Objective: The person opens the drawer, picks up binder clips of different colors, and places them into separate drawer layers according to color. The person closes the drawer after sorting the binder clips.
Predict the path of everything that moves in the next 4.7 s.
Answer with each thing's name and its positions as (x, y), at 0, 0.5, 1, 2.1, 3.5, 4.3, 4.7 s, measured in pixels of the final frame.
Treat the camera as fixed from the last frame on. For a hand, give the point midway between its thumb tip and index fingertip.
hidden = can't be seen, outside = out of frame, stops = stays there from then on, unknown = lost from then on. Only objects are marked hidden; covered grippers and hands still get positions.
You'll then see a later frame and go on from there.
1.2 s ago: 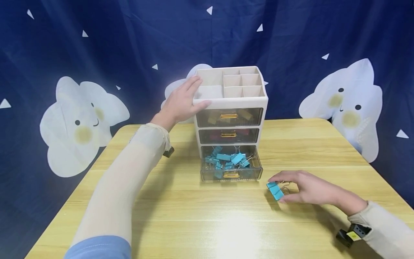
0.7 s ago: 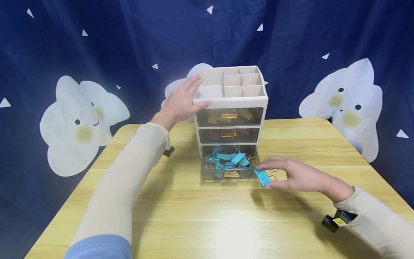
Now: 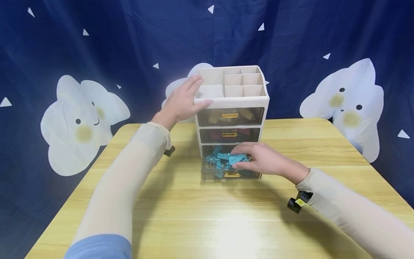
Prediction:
translucent drawer with gold handle: (232, 166) (232, 166) (232, 166) (231, 166) (230, 153) stops
right hand: (231, 162) (224, 159) (235, 161) (231, 175) (226, 153) (219, 154) (225, 156)

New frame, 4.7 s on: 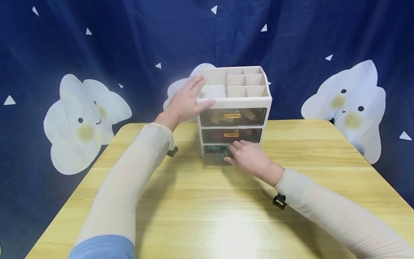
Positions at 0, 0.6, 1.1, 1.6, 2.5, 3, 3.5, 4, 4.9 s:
right hand: (227, 156) (223, 155) (222, 162) (226, 153) (232, 150) (231, 154) (229, 167) (231, 162) unknown

